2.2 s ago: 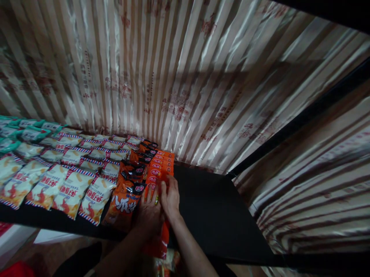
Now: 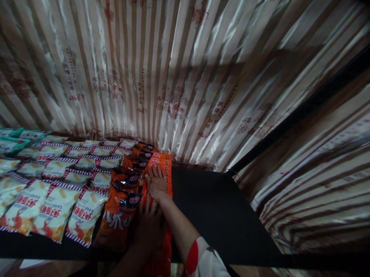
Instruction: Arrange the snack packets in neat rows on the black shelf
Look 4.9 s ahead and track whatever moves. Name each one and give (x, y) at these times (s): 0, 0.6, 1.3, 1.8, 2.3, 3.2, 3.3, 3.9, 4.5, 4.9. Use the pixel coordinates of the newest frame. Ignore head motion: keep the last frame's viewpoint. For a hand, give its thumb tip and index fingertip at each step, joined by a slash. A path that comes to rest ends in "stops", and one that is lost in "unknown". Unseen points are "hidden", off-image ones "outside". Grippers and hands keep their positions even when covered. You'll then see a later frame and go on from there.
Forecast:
right hand: (146, 175)/(148, 168) (145, 180)/(148, 169) (147, 180)/(149, 169) (146, 177)/(149, 168) (177, 198)/(172, 191) (177, 200)/(175, 191) (178, 200)/(175, 192) (176, 201)/(174, 193) (176, 193)/(173, 189) (175, 193)/(172, 189)

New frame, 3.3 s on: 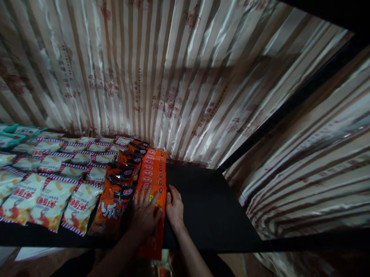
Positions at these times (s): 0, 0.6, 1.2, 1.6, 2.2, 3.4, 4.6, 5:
right hand: (170, 193)/(168, 186) (169, 194)/(167, 188) (168, 187)/(166, 183) (168, 187)/(165, 184) (169, 193)/(166, 189) (167, 194)/(165, 188) (164, 178)/(165, 174) (166, 178)/(167, 173)

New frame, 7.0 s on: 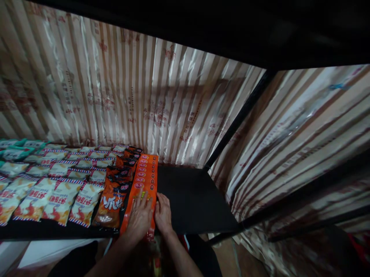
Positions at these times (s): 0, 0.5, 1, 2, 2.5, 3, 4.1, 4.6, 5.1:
left hand: (150, 208)/(152, 198) (151, 217)/(154, 206) (149, 242)/(155, 229) outside/(146, 269) unknown
right hand: (159, 203)/(156, 194) (160, 215)/(155, 205) (160, 226)/(156, 214) (157, 270)/(150, 259) unknown

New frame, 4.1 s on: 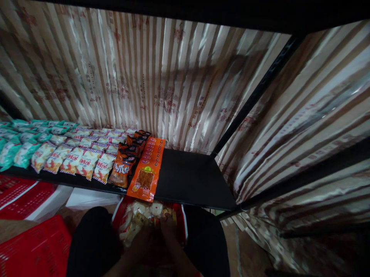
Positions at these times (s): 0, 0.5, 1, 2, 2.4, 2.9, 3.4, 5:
small clear packet with round white cracker and red label: hidden hidden (148, 221) (146, 235) (141, 243) (151, 240) (153, 239) (177, 239)
left hand: (156, 235)/(161, 233) (150, 225)/(154, 221) (147, 219)/(149, 217) (140, 236)/(140, 235) (136, 244)/(136, 243) (146, 242)/(147, 239) (146, 240)/(146, 237) (171, 242)/(174, 234)

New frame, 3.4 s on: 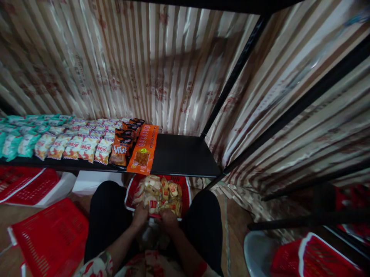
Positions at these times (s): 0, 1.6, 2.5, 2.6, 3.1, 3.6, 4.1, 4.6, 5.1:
small clear packet with round white cracker and red label: (153, 205) (172, 201) (174, 203) (174, 200) (175, 172) (175, 156) (173, 150) (172, 145) (169, 136)
left hand: (147, 205)/(147, 204) (167, 202)/(169, 198) (167, 196)/(167, 193) (168, 193)/(167, 189) (174, 167)/(172, 169) (172, 151)/(171, 156) (170, 152)/(170, 150) (167, 147)/(166, 143) (168, 144)/(167, 138)
right hand: (156, 219)/(158, 218) (177, 196)/(176, 190) (175, 193)/(173, 195) (176, 190)/(173, 192) (181, 166)/(177, 171) (178, 156)/(176, 160) (176, 150)/(174, 153) (175, 147)/(174, 147) (172, 139)/(171, 140)

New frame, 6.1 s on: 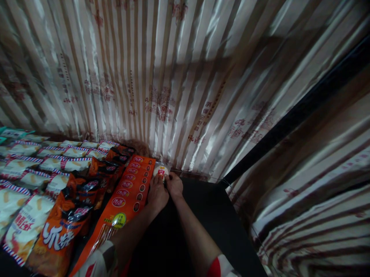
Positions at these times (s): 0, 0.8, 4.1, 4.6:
left hand: (162, 189)/(161, 176) (164, 207)/(163, 199) outside outside
right hand: (167, 175)/(166, 175) (170, 195)/(167, 189) outside unknown

